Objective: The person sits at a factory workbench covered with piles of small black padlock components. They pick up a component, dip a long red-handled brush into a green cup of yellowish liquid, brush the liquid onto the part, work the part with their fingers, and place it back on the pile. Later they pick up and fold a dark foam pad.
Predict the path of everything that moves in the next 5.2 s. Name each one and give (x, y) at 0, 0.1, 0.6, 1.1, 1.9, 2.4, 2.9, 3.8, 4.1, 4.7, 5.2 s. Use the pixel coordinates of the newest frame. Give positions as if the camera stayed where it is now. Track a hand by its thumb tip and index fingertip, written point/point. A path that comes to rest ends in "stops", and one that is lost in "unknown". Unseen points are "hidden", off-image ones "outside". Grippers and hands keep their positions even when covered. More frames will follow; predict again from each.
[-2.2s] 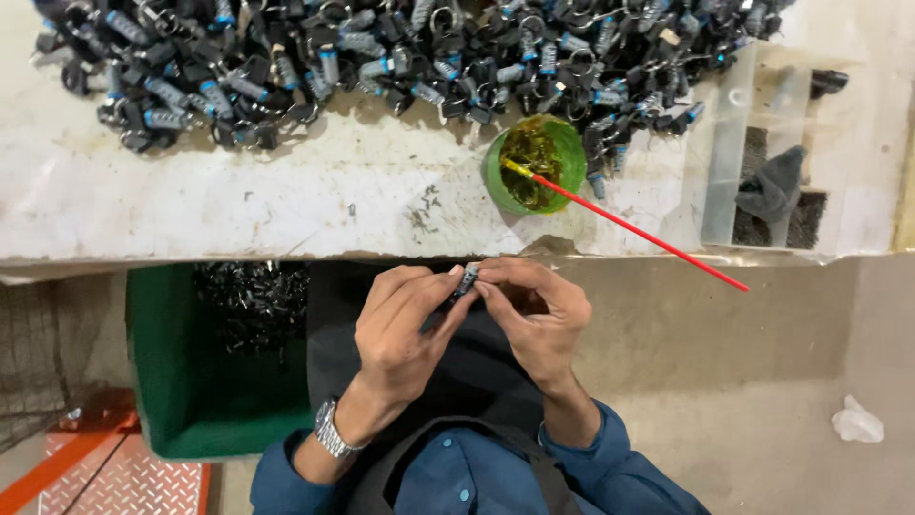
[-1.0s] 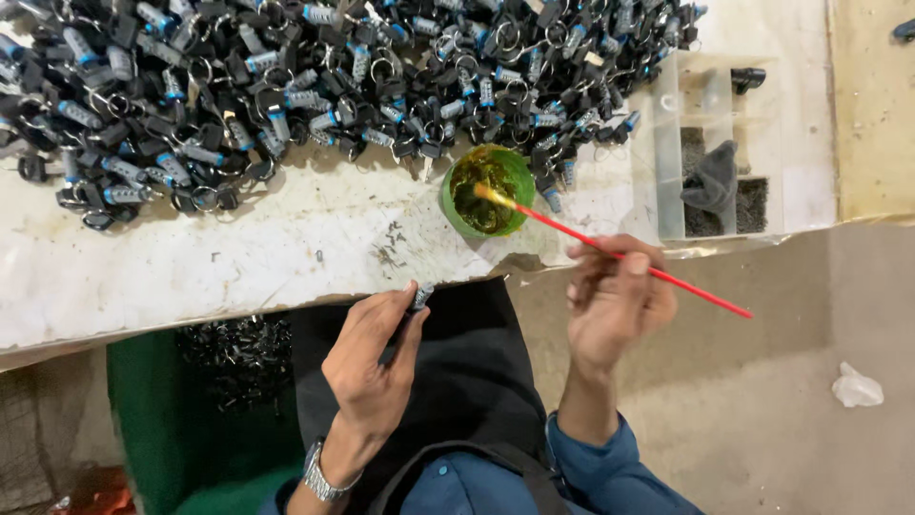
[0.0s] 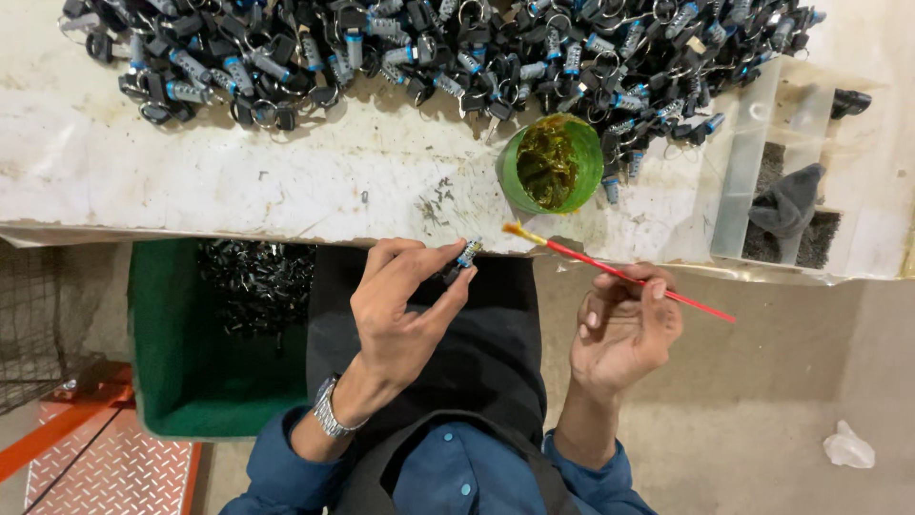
red-handled brush: (619, 273) (595, 279) (641, 232) (641, 232) (641, 232) (641, 232) (641, 232) (622, 273) (626, 277) (651, 239) (651, 240)
grey and blue lock cylinder with key: hidden hidden hidden hidden (371, 226) (463, 277) (468, 283) (463, 264) (465, 264) hidden hidden
lock cylinder with two keys on a ring: hidden hidden hidden (323, 163) (306, 179) (306, 179) (306, 179) (306, 179) (306, 179) (306, 179) (338, 221)
left hand: (466, 273)/(457, 240) (468, 274)/(459, 242) (323, 267)/(290, 243) (348, 197)/(336, 179) (384, 233)/(366, 208) (466, 290)/(458, 260) (466, 293)/(457, 268) (467, 278)/(454, 250) (469, 281)/(456, 254) (310, 265)/(301, 237) (344, 228)/(329, 206)
right hand: (661, 290)/(626, 276) (648, 284)/(616, 276) (609, 227)/(610, 203) (484, 265)/(487, 244) (478, 240)/(475, 229) (485, 277)/(490, 266) (522, 257)/(533, 247) (671, 283)/(638, 273) (657, 284)/(628, 274) (613, 229)/(609, 211) (449, 267)/(464, 216)

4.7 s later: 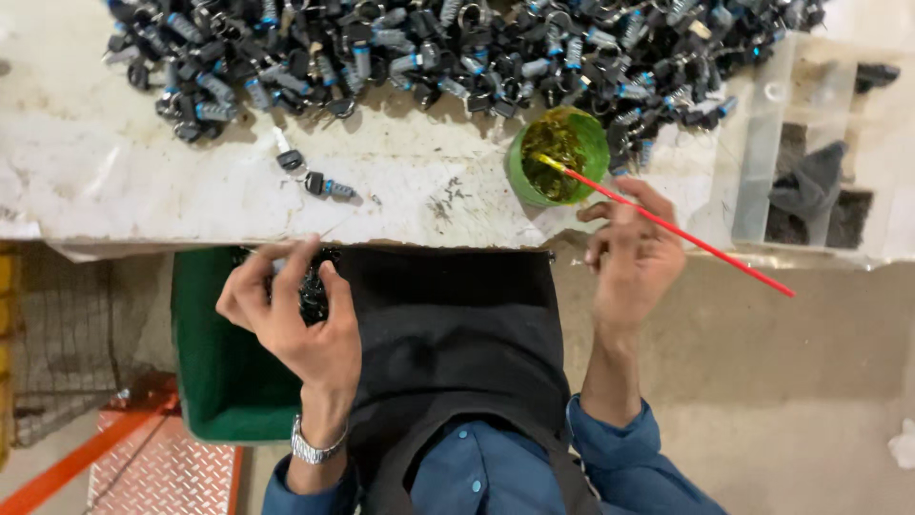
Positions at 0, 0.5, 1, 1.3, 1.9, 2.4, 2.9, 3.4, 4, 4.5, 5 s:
red-handled brush: (663, 225) (663, 226) (663, 226) (663, 226) (663, 226) (662, 240) (625, 262) (610, 264) (660, 217) stops
lock cylinder with two keys on a ring: (322, 185) (352, 221) (485, 276) (491, 280) (492, 279) (480, 258) (486, 253) (477, 257) hidden hidden hidden
grey and blue lock cylinder with key: hidden hidden hidden hidden hidden hidden hidden hidden hidden (313, 184) (392, 234)
left hand: (329, 266)/(319, 238) (358, 228)/(343, 207) (488, 290)/(475, 263) (490, 292)/(481, 267) (494, 291)/(482, 263) (478, 276)/(469, 244) (487, 271)/(473, 242) (480, 274)/(466, 246) (237, 161)/(199, 114) (336, 175)/(300, 178) (398, 244)/(382, 212)
right hand: (625, 217)/(620, 200) (463, 263)/(474, 212) (510, 274)/(512, 265) (512, 276)/(515, 269) (584, 245)/(583, 237) (654, 229)/(631, 221) (672, 265)/(636, 260) (651, 262)/(618, 262) (563, 233)/(559, 231) (456, 248)/(468, 197) (477, 259)/(486, 227)

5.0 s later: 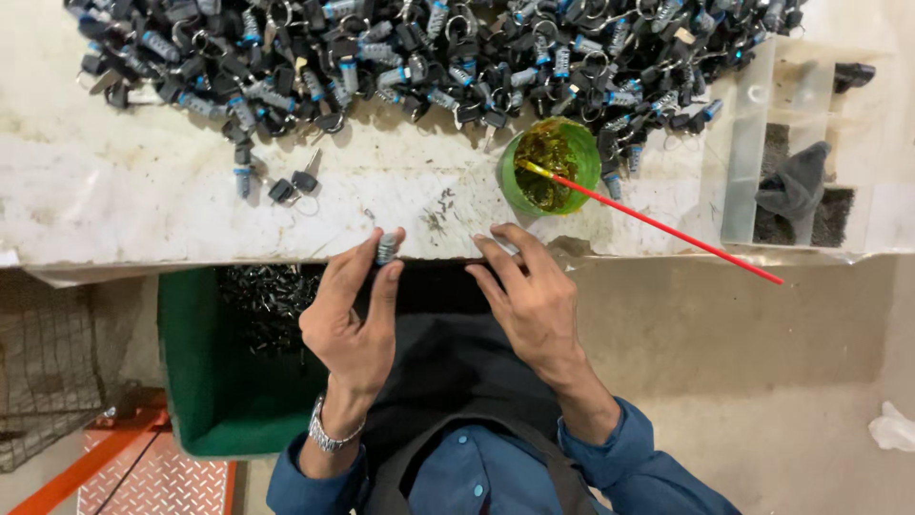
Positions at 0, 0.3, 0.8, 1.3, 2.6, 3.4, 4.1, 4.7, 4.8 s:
grey and blue lock cylinder with key: (386, 250) (432, 269) (484, 295) (492, 296) (481, 273) (476, 286) stops
left hand: (392, 260)/(375, 229) (441, 279)/(425, 250) (484, 306)/(478, 284) (485, 309)/(486, 288) (470, 290)/(471, 271) (480, 296)/(466, 277) (483, 303)/(468, 279) (483, 303)/(470, 278) (481, 300)/(464, 271)
right hand: (471, 270)/(480, 238) (479, 277)/(474, 251) (502, 292)/(508, 281) (507, 297)/(515, 288) (491, 281)/(500, 271) (514, 283)/(512, 279) (498, 286)/(508, 279) (502, 281)/(517, 271) (540, 258)/(554, 247)

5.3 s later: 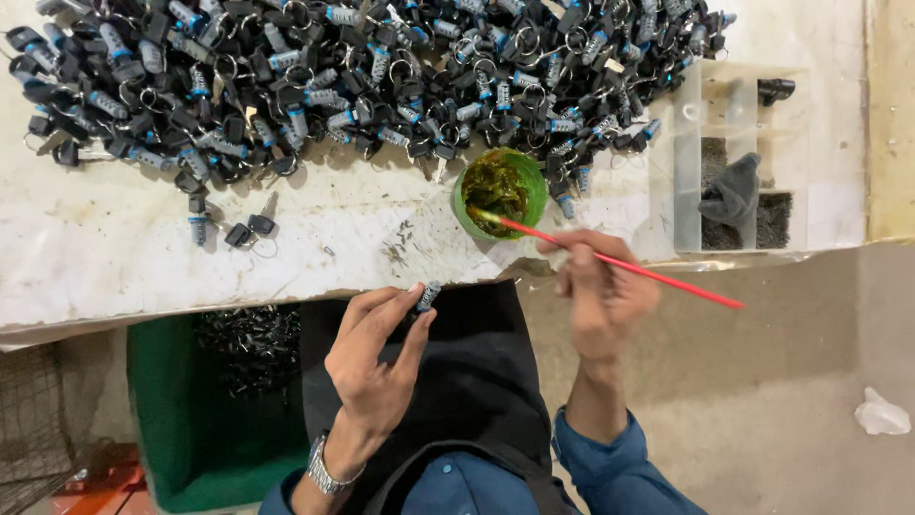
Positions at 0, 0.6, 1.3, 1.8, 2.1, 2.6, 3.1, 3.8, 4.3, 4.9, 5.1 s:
red-handled brush: (610, 260) (576, 287) (607, 248) (599, 245) stops
grey and blue lock cylinder with key: (426, 298) (433, 300) (296, 306) hidden hidden hidden hidden hidden hidden hidden hidden
pair of black keys on a ring: (252, 230) (252, 230) (252, 230) (290, 241) hidden hidden hidden hidden hidden hidden hidden
grey and blue lock cylinder with key: (197, 222) (197, 222) (197, 222) (197, 222) (197, 222) (197, 222) (192, 228) (439, 300) (447, 311) (431, 327) (450, 311)
left hand: (427, 311)/(412, 284) (437, 315)/(419, 292) (313, 320)/(289, 302) (291, 246)/(279, 237) (270, 287)/(259, 282) (34, 252)/outside (196, 246)/(166, 239) (441, 316)/(423, 298) (431, 336)/(438, 321) (434, 325)/(421, 305) (446, 330)/(440, 302)
right hand: (599, 247)/(582, 243) (599, 284)/(574, 284) (597, 236)/(588, 228) (450, 295)/(451, 285) (405, 299)/(409, 251) (425, 316)/(427, 305) (434, 301)/(432, 291) (460, 292)/(463, 281) (460, 312)/(464, 301) (467, 332)/(466, 323) (475, 327)/(478, 320)

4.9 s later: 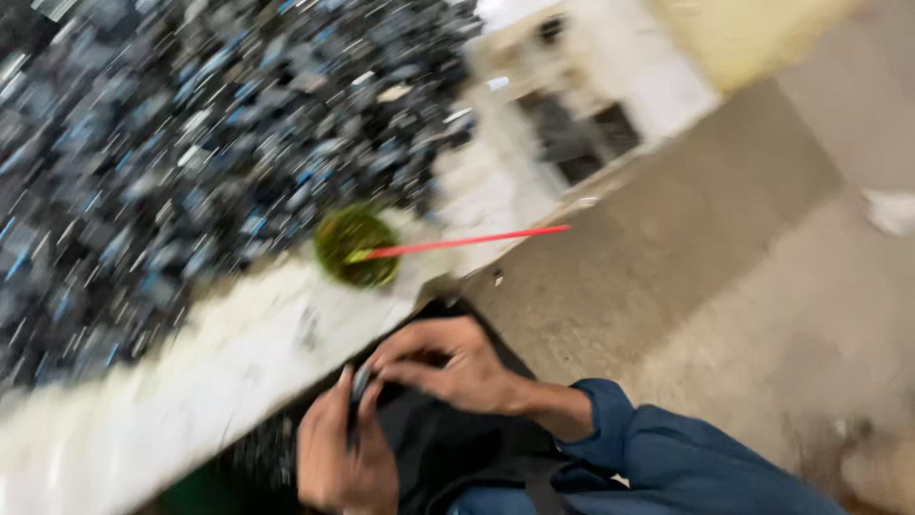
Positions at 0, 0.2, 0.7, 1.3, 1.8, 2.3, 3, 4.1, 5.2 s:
red-handled brush: (459, 242) (459, 242) (459, 242) (451, 242) (462, 278) (453, 288) (433, 241) stops
grey and blue lock cylinder with key: (359, 386) (371, 363) (377, 371) (335, 374) (347, 362) (345, 365) hidden hidden hidden
left hand: (366, 381)/(341, 373) (377, 381)/(355, 361) (382, 383)/(356, 370) (344, 379)/(320, 361) (363, 373)/(327, 362) (357, 377)/(325, 366) outside outside outside
right hand: (392, 372)/(387, 365) (402, 362)/(399, 355) (395, 360)/(392, 350) (444, 256)/(436, 242) (493, 263)/(474, 269) (490, 278)/(474, 275) (454, 288)/(440, 264) (417, 380)/(405, 377) (410, 188)/(326, 105)

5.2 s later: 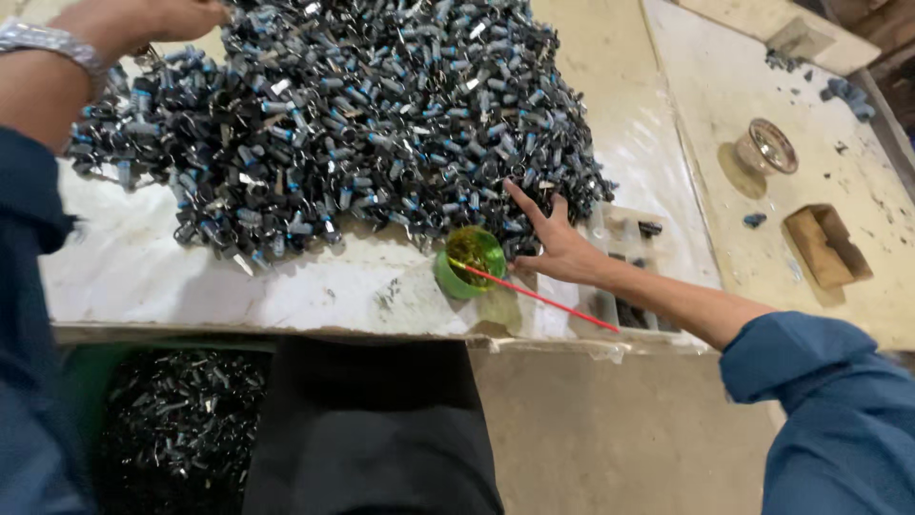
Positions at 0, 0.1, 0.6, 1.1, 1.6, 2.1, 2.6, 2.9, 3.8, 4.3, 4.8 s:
bunch of lock cylinders and keys: hidden hidden (422, 58) (378, 63) (310, 50) (267, 107) (267, 107) hidden hidden hidden hidden
bunch of lock cylinders and keys: hidden hidden hidden hidden hidden hidden hidden (395, 48) outside (313, 5) (272, 77)
left hand: (246, 12)/(224, 2) outside outside outside/(386, 10) (293, 12)/(306, 14) (219, 10)/(243, 11) outside outside outside outside outside/(267, 9)
right hand: (513, 265)/(508, 184) (504, 250)/(500, 166) (455, 168)/(464, 67) (393, 98)/(411, 5) (357, 104)/outside (397, 121)/(345, 59) (474, 219)/(490, 129) (453, 170)/(464, 67) (362, 74)/outside (354, 84)/outside (341, 116)/(282, 62)

